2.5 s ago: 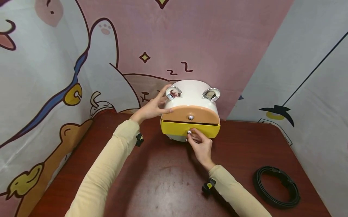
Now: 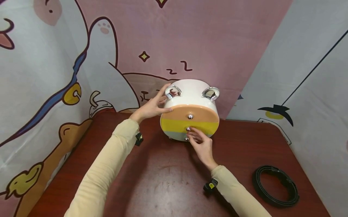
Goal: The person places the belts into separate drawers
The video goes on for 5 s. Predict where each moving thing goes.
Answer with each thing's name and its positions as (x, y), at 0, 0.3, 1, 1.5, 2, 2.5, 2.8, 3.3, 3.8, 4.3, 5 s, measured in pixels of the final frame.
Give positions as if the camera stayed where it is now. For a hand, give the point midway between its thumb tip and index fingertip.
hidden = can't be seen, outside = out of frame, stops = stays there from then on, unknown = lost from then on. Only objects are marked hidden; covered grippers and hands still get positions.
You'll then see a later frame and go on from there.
right hand: (193, 132) (194, 136) (194, 138) (191, 140) stops

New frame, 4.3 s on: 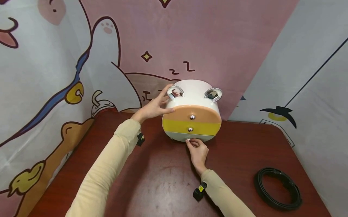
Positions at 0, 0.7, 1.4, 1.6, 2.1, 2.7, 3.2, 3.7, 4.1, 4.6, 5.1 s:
pale green drawer: (188, 137) (188, 136) (189, 138) (188, 139) (189, 140) (189, 142) (189, 143) (189, 145) (189, 146) stops
right hand: (192, 140) (191, 140) (191, 144) (191, 143) (190, 144) (189, 151) (189, 155) (188, 158) (188, 161) (189, 165) (189, 166)

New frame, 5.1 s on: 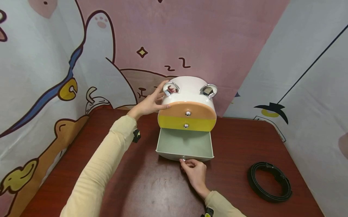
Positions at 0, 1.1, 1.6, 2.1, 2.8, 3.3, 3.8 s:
right hand: (185, 162) (201, 166) (216, 165) (233, 158) (256, 158) (266, 162) (273, 166)

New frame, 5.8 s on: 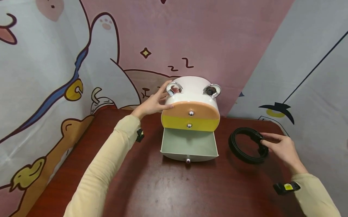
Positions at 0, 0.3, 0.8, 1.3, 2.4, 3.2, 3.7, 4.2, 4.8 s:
coiled black belt: (249, 145) (243, 140) (231, 141) (217, 143) (198, 144) (190, 144) (189, 141) stops
right hand: (266, 137) (260, 132) (247, 131) (232, 133) (214, 135) (206, 136) (205, 134) (203, 134) (198, 140)

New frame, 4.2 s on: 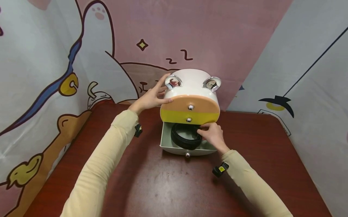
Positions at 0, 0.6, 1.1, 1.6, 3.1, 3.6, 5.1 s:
right hand: (203, 129) (197, 136) (194, 143) (194, 141) (194, 147) (197, 149) (191, 148)

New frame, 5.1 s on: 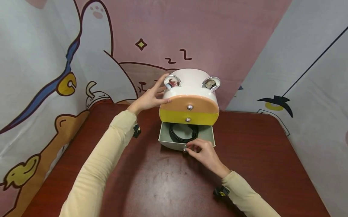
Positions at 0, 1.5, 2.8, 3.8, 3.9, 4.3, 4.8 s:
pale green drawer: (186, 139) (188, 137) (188, 132) (187, 129) (187, 129) (187, 127) (186, 126)
right hand: (190, 148) (190, 149) (189, 139) (189, 133) (189, 133) (189, 131) (189, 130)

